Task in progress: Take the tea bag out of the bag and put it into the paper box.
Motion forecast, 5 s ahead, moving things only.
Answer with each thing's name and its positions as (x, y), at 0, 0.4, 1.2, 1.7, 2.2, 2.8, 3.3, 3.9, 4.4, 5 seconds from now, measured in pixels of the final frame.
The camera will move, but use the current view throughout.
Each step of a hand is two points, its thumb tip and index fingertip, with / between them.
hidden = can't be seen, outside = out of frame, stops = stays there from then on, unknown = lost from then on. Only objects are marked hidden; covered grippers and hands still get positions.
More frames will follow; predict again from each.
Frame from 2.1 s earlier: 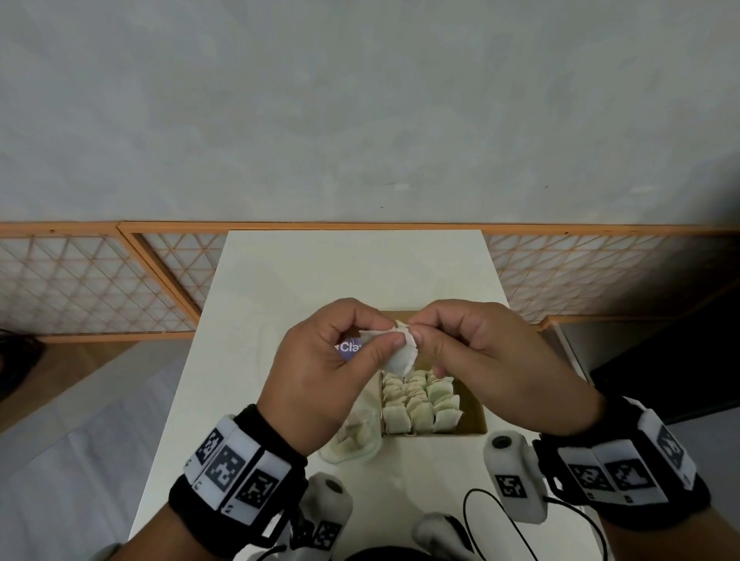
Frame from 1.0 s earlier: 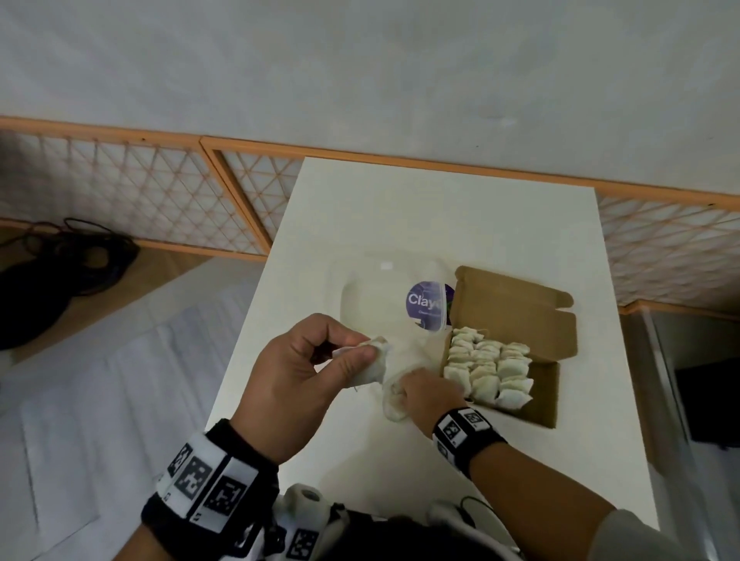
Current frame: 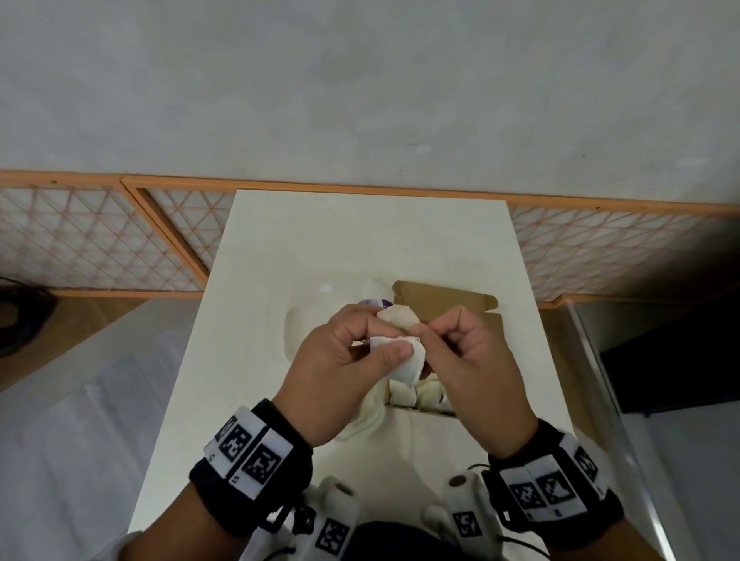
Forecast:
white tea bag: (402, 360) (423, 369) (418, 333) (386, 329) (370, 313) (394, 366) (411, 321) (411, 337) (476, 391) (453, 399)
white tea bag: (399, 317) (419, 313) (422, 298) (420, 335) (429, 344) (466, 275) (418, 288) (422, 334) (481, 387) (456, 395)
left hand: (404, 347)/(401, 347) (421, 363)/(418, 363) (418, 325)/(423, 323) (382, 317)/(384, 322) (367, 292)/(370, 301) (391, 358)/(388, 355) (407, 306)/(405, 306) (413, 336)/(407, 305) (384, 396)/(384, 382) (351, 409)/(351, 401)
right hand: (418, 331)/(427, 346) (432, 320)/(446, 299) (427, 315)/(427, 309) (423, 327)/(410, 316) (433, 351)/(419, 341) (467, 281)/(463, 275) (420, 308)/(411, 301) (404, 357)/(393, 338) (484, 396)/(484, 396) (458, 404)/(477, 412)

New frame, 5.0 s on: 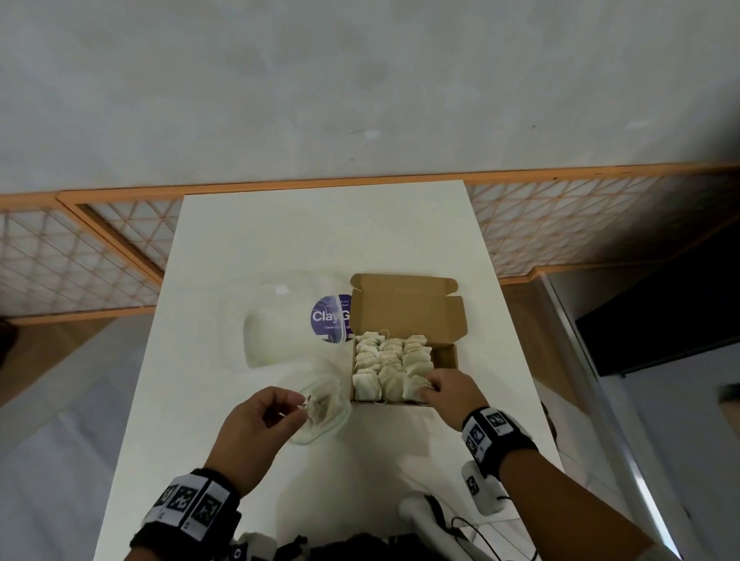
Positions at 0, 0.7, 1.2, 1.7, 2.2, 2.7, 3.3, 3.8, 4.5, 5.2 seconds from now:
bunch of white tea bags: hidden hidden hidden (303, 408) (315, 372) (303, 367) (281, 336) (275, 345) (253, 333) (292, 302)
clear plastic bag: (320, 404) (320, 404) (303, 395) (296, 391) (289, 418) stops
left hand: (302, 414)/(302, 405) (294, 430)/(297, 420) (278, 430)/(310, 382) (270, 406)/(291, 367) (277, 376)/(286, 363) (289, 360)/(295, 349) (271, 349)/(270, 321) (242, 313)/(284, 346) (256, 330)/(258, 331) (288, 324)/(290, 332)
right hand: (422, 392)/(439, 398) (363, 388)/(364, 390) (316, 407)/(315, 396) (304, 406)/(305, 406) (320, 378)/(305, 373) (310, 363)/(312, 360) (314, 323)/(307, 342) (305, 325)/(315, 354) (340, 288)/(315, 269) (314, 282)/(312, 283)

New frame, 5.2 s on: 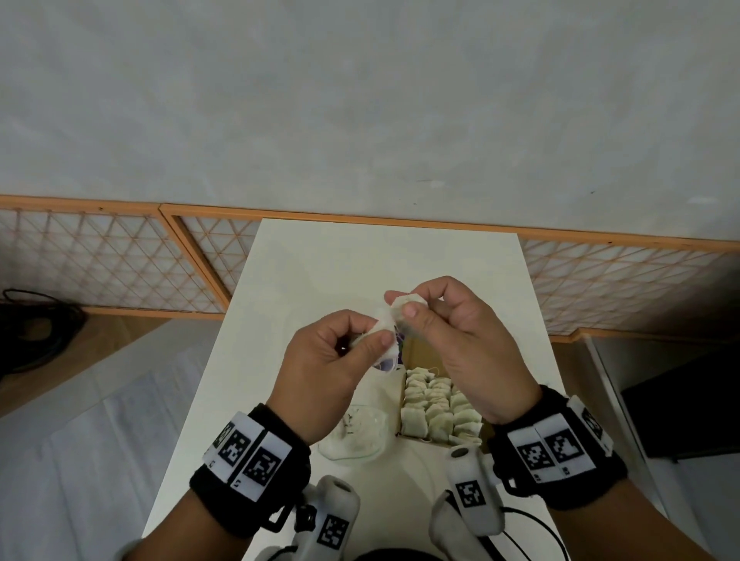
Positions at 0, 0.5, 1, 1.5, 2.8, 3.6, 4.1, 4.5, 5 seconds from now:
bunch of white tea bags: (391, 319) (428, 307) (361, 353) (317, 386) (313, 424) (314, 420) (389, 369) (391, 342) (371, 333)
clear plastic bag: (357, 428) (357, 428) (357, 428) (357, 428) (321, 410) (360, 427) stops
left hand: (384, 338)/(385, 345) (360, 348)/(364, 354) (364, 357)/(358, 360) (322, 372)/(307, 381) (316, 414)/(309, 427) (318, 414)/(314, 421) (396, 374)/(396, 371) (389, 340)/(390, 353) (366, 320)/(372, 340)
right hand: (412, 305)/(409, 306) (440, 290)/(434, 291) (384, 335)/(383, 331) (349, 375)/(337, 374) (329, 414)/(330, 420) (396, 370)/(389, 371) (404, 335)/(401, 333) (435, 312)/(427, 319) (436, 329)/(425, 279)

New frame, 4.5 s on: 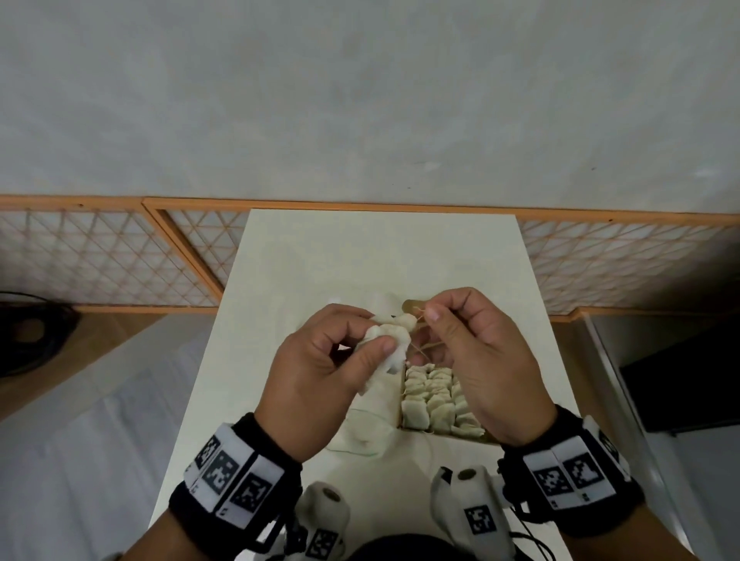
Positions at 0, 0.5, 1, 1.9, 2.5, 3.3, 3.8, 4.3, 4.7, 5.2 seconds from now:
bunch of white tea bags: (387, 344) (367, 337) (351, 341) (371, 368) (238, 308) (435, 385) (448, 362) (439, 357) (444, 353) (507, 316)
left hand: (385, 342)/(386, 356) (359, 324)/(366, 343) (334, 323)/(361, 335) (364, 356)/(359, 378) (237, 285)/(246, 288) (443, 374)/(434, 384) (445, 350)/(447, 361) (436, 354)/(436, 365) (444, 345)/(447, 344) (515, 311)/(498, 310)
right hand: (433, 309)/(426, 316) (435, 328)/(422, 275) (387, 322)/(374, 346) (449, 269)/(448, 291) (474, 270)/(464, 291) (498, 232)/(484, 256) (517, 229)/(494, 256) (483, 263)/(469, 255) (465, 325)/(458, 347) (500, 341)/(487, 324)

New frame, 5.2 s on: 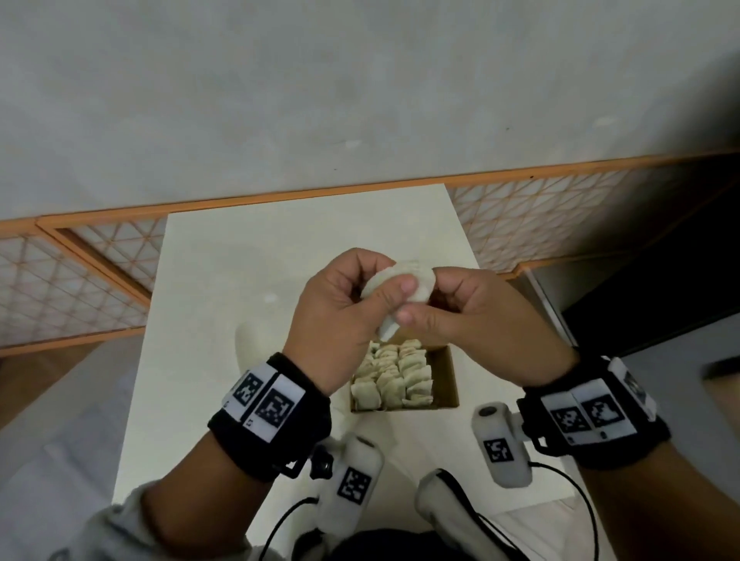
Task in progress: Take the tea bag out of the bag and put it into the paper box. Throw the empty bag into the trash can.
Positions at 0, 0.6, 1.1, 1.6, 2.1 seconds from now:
bunch of white tea bags: (399, 289) (464, 338) (435, 353) (433, 352) (429, 351)
clear plastic bag: (318, 426) (318, 426) (318, 426) (318, 426) (305, 397)
left hand: (414, 282)/(398, 284) (359, 390)/(354, 386) (303, 461)/(298, 456) (300, 446)/(292, 442) (267, 398)/(264, 412)
right hand: (405, 314)/(393, 299) (467, 341)/(469, 345) (439, 353)/(451, 360) (433, 354)/(439, 353) (363, 412)/(354, 373)

